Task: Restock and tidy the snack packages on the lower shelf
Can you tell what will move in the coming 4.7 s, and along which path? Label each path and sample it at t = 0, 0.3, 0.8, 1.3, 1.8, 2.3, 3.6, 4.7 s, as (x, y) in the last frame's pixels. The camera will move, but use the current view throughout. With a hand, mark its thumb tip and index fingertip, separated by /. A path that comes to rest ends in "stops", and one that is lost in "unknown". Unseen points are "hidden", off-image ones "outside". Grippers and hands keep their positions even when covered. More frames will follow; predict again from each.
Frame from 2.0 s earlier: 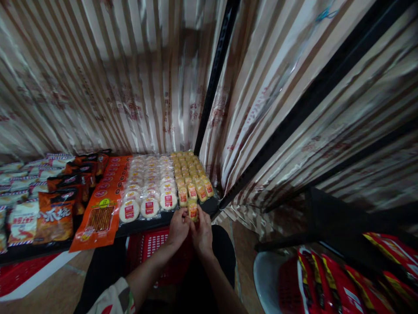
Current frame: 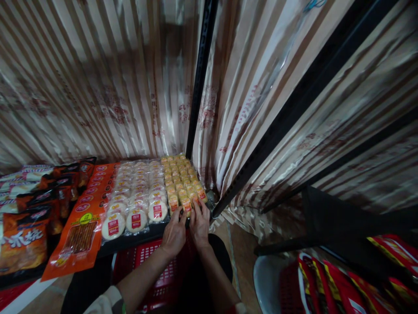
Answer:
left hand: (181, 225)/(187, 211) (181, 224)/(187, 211) (179, 223)/(186, 211) (171, 209)/(177, 199) (172, 214)/(177, 202) (172, 212)/(177, 201) (180, 203)/(182, 191) (194, 191)/(194, 181)
right hand: (195, 211)/(193, 200) (194, 210)/(193, 200) (192, 199)/(200, 188) stops

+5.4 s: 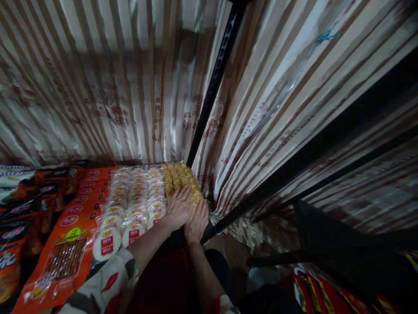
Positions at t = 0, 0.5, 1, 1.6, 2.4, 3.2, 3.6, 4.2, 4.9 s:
left hand: (193, 203)/(192, 193) (175, 238)/(184, 224) (181, 248)/(188, 233) (180, 246)/(189, 231) (179, 250)/(184, 237) (180, 249)/(185, 237) (181, 247)/(188, 234) (184, 245)/(189, 232) (186, 245)/(190, 232)
right hand: (194, 210)/(202, 201) (196, 210)/(203, 200) (200, 218)/(205, 207) (200, 222)/(200, 209) (190, 231)/(191, 223) (189, 228)/(188, 224) (194, 226)/(193, 216) (194, 221)/(195, 211) (195, 218)/(201, 206)

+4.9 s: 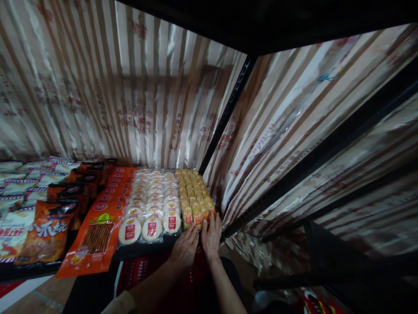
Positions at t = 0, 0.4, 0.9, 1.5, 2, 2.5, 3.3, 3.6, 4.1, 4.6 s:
left hand: (196, 245)/(200, 234) (193, 245)/(198, 230) (188, 246)/(194, 226) (187, 246)/(192, 224) (185, 242)/(192, 225) (185, 241)/(193, 225) (189, 240)/(197, 229) (190, 240)/(198, 229) (186, 240)/(194, 226) (138, 233)/(140, 216)
right hand: (205, 221)/(211, 211) (200, 219)/(209, 210) (199, 219)/(208, 210) (199, 219)/(207, 210) (200, 218)/(210, 209) (200, 216)/(209, 208) (206, 222)/(209, 212) (204, 223)/(205, 212) (201, 223)/(202, 211) (152, 224)/(155, 210)

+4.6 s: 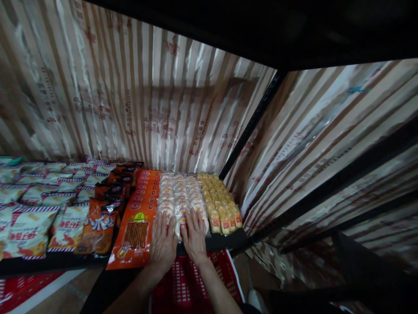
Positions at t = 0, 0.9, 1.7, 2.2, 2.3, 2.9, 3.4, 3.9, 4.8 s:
left hand: (174, 234)/(174, 218) (172, 235)/(174, 217) (166, 227)/(165, 212) (167, 225)/(166, 210) (168, 226)/(166, 210) (101, 232)/(107, 213) (89, 227)/(88, 208) (79, 233)/(84, 214) (77, 237)/(82, 215)
right hand: (185, 227)/(186, 213) (181, 227)/(184, 213) (179, 227)/(183, 213) (180, 228)/(184, 213) (180, 227)/(184, 213) (180, 230)/(184, 214) (138, 260)/(142, 235) outside/(115, 287) (58, 299)/(86, 268)

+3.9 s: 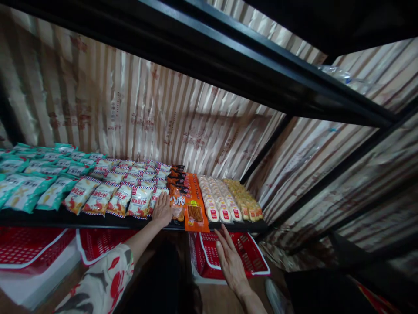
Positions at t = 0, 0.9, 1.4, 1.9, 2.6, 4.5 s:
orange and black snack bag: (178, 206) (178, 206) (178, 206) (178, 202) (179, 199) (180, 197)
left hand: (172, 206)/(168, 196) (171, 209)/(168, 196) (171, 209)/(169, 197) (159, 207)/(164, 198) (161, 213)/(166, 205) (172, 218)/(178, 211)
right hand: (217, 243)/(214, 230) (200, 225)/(195, 220) (186, 205)/(189, 199) (179, 202)/(185, 195) (182, 200)/(189, 193) (190, 189)/(188, 187)

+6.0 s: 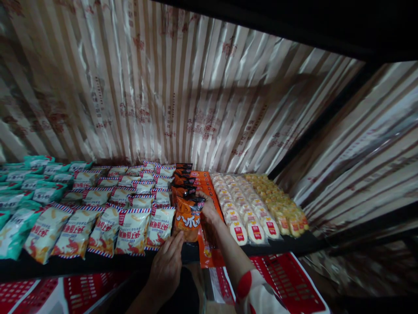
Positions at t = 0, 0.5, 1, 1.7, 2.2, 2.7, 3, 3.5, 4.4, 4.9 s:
left hand: (176, 255)/(185, 239) (175, 253)/(184, 236) (175, 251)/(182, 233) (161, 264)/(172, 250) (145, 270)/(153, 252) (136, 272)/(146, 251) (126, 260)/(131, 240) (121, 258)/(131, 235) (118, 261)/(132, 236) (113, 269)/(130, 242)

